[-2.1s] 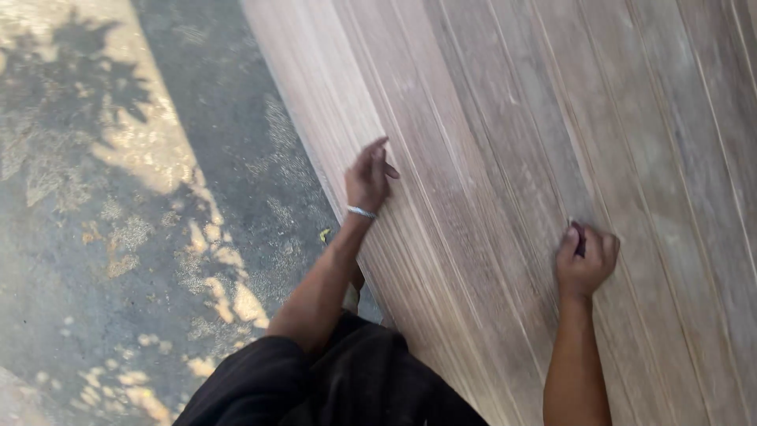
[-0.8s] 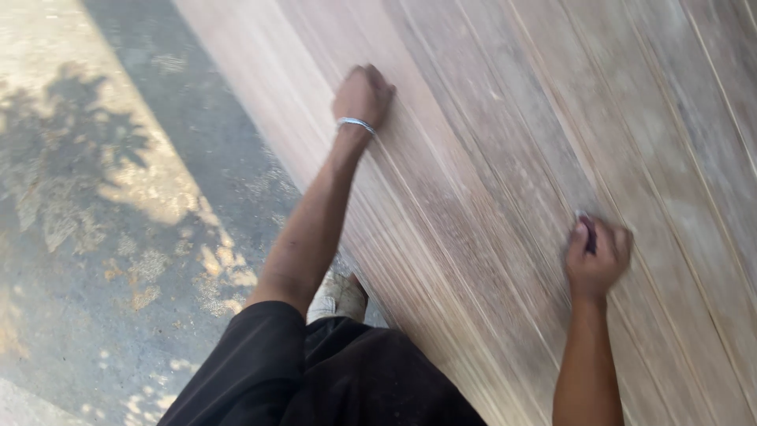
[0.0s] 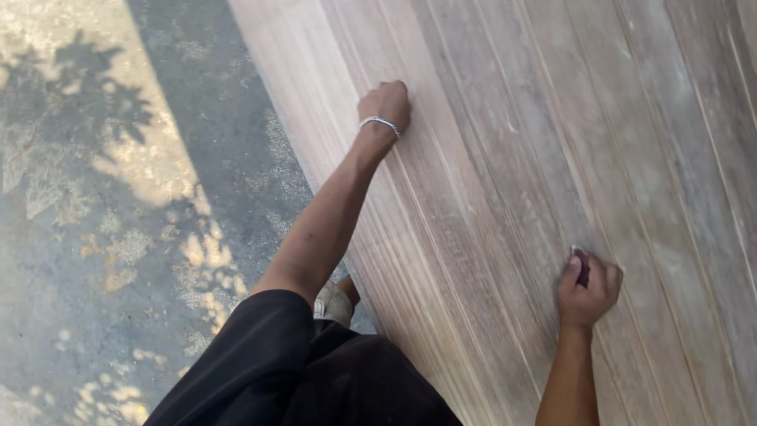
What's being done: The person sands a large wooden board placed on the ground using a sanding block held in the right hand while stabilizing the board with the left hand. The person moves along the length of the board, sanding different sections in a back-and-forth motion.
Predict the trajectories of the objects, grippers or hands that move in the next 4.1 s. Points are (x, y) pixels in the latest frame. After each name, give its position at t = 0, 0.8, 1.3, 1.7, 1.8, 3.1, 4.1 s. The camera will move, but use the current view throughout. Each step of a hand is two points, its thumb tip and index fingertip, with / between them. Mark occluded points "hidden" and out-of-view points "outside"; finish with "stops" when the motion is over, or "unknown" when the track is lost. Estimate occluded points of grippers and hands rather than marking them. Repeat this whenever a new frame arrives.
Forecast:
small folded dark red sandpaper: (581, 264) (592, 265) (595, 269) (595, 268) (596, 270) (567, 241) (562, 234)
left hand: (394, 105)/(397, 101) (315, 122)/(309, 113) (157, 217)/(154, 201) (170, 189)/(181, 180) (184, 173)/(183, 166) (372, 149)/(344, 120) (369, 147)/(340, 116)
right hand: (579, 256)/(580, 251) (586, 257)/(590, 253) (592, 261)/(593, 254) (592, 262)/(593, 254) (594, 261)/(593, 254) (569, 239)/(569, 235) (562, 228)/(561, 227)

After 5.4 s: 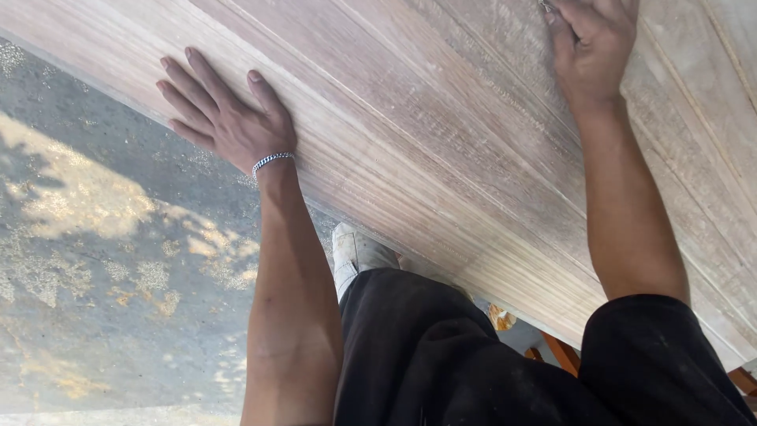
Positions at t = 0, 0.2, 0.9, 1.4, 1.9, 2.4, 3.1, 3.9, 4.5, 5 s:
small folded dark red sandpaper: (549, 11) (601, 55) (576, 35) (571, 28) (591, 36) (577, 29) (564, 18) (547, 3) outside outside
right hand: (551, 5)/outside (599, 51)/(598, 52) (582, 35)/(582, 41) (579, 33)/(585, 42) (578, 40)/(583, 36) (595, 43)/(587, 47) (579, 27)/(574, 22) (545, 6)/outside outside outside

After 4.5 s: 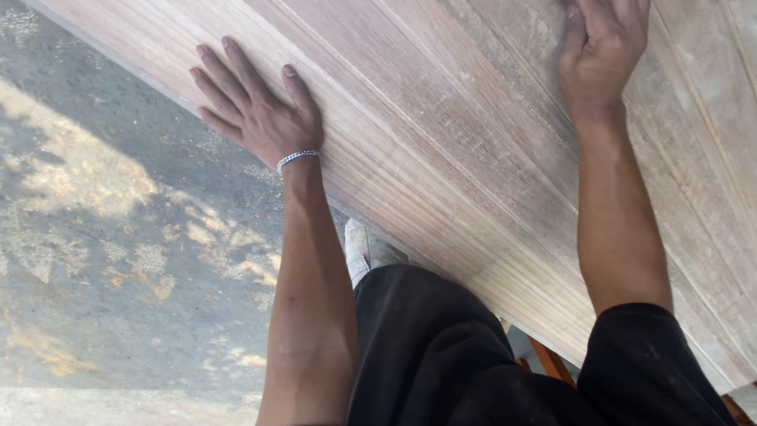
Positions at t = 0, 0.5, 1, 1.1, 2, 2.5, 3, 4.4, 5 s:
small folded dark red sandpaper: (570, 6) outside outside outside outside outside hidden outside outside
left hand: (290, 66)/(225, 42) (288, 66)/(225, 43) (287, 64)/(223, 39) (287, 65)/(223, 39) outside outside outside outside outside
right hand: (589, 11)/outside outside outside outside outside outside outside outside outside

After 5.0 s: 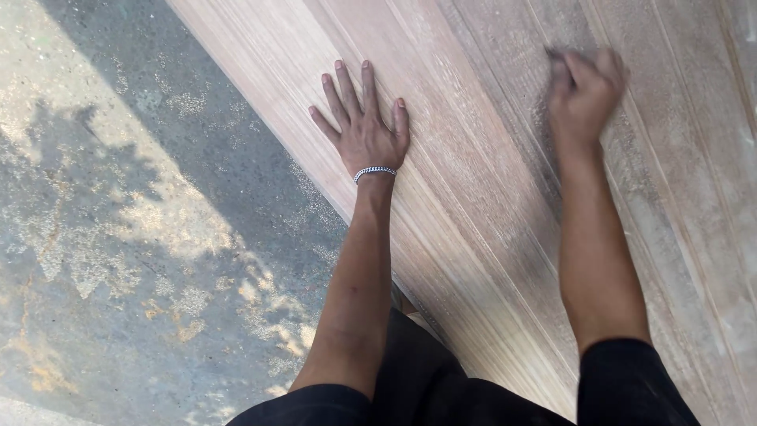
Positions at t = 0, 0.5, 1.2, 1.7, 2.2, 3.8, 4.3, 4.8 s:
small folded dark red sandpaper: (555, 57) outside outside outside outside outside outside hidden
left hand: (399, 103)/(365, 62) (389, 93)/(354, 58) (366, 118)/(366, 72) outside outside outside outside outside
right hand: (557, 56)/(554, 54) outside outside outside outside outside outside unknown

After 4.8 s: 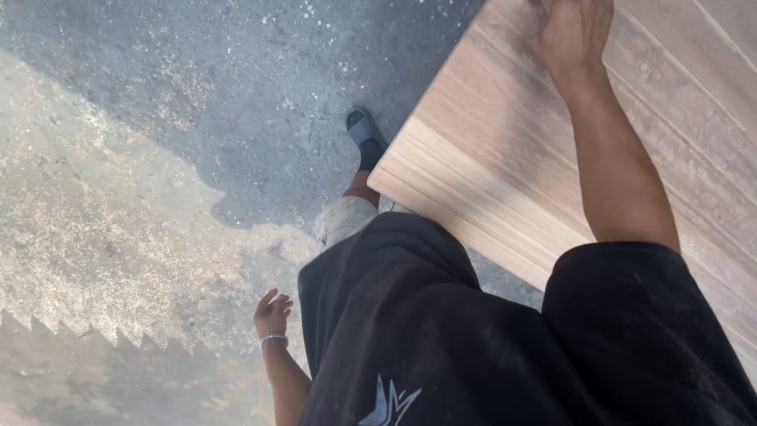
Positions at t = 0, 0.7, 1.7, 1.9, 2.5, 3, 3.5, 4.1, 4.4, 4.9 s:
small folded dark red sandpaper: hidden hidden (576, 8) (575, 11) (567, 21) (564, 23) hidden hidden hidden hidden
left hand: (285, 299)/(281, 291) (309, 306)/(306, 300) (309, 298)/(306, 292) (301, 291)/(297, 284) (312, 301)/(310, 293) (307, 291)/(304, 285) (304, 292)/(299, 287) (307, 295)/(301, 290) (310, 293)/(305, 288) (299, 290)/(292, 284)

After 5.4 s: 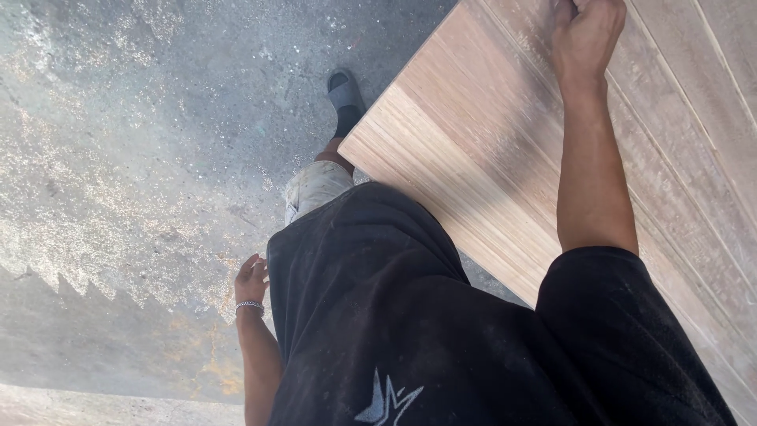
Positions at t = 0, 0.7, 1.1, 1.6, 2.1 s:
small folded dark red sandpaper: hidden hidden (598, 75) (643, 129) hidden
left hand: (260, 262)/(260, 255) (263, 249)/(263, 245) (261, 244)/(255, 235) (244, 232)/(237, 220) (243, 224)/(239, 212)
right hand: outside (593, 38)/(585, 30) (600, 80)/(592, 73) (641, 130)/(640, 125) (684, 173)/(704, 165)

